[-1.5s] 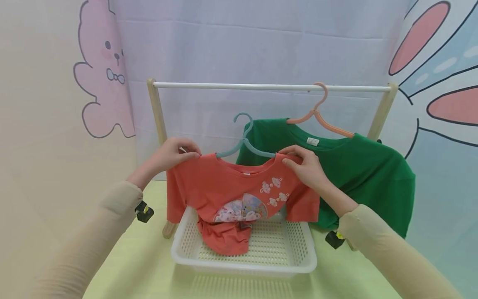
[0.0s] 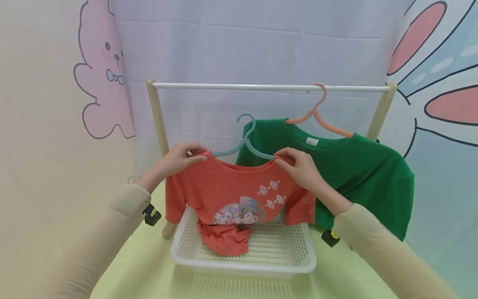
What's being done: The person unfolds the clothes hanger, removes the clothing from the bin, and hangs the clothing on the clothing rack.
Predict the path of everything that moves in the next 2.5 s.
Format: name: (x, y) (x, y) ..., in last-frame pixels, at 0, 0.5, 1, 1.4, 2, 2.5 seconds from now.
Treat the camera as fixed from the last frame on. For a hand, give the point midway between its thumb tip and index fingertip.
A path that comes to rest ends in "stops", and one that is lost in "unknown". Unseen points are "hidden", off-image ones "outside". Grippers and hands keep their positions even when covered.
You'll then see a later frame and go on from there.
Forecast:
left hand: (208, 157) (208, 155) (177, 126) (149, 100) (155, 104) (156, 109)

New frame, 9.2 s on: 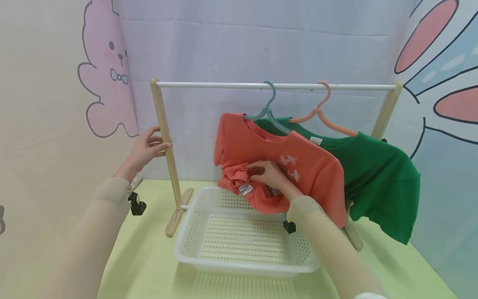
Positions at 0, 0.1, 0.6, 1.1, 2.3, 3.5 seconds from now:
coral printed T-shirt: (276, 164) (276, 164) (277, 165) (278, 164) (282, 156) (282, 161)
right hand: (246, 171) (245, 171) (247, 185) (253, 186) (268, 165) (286, 181)

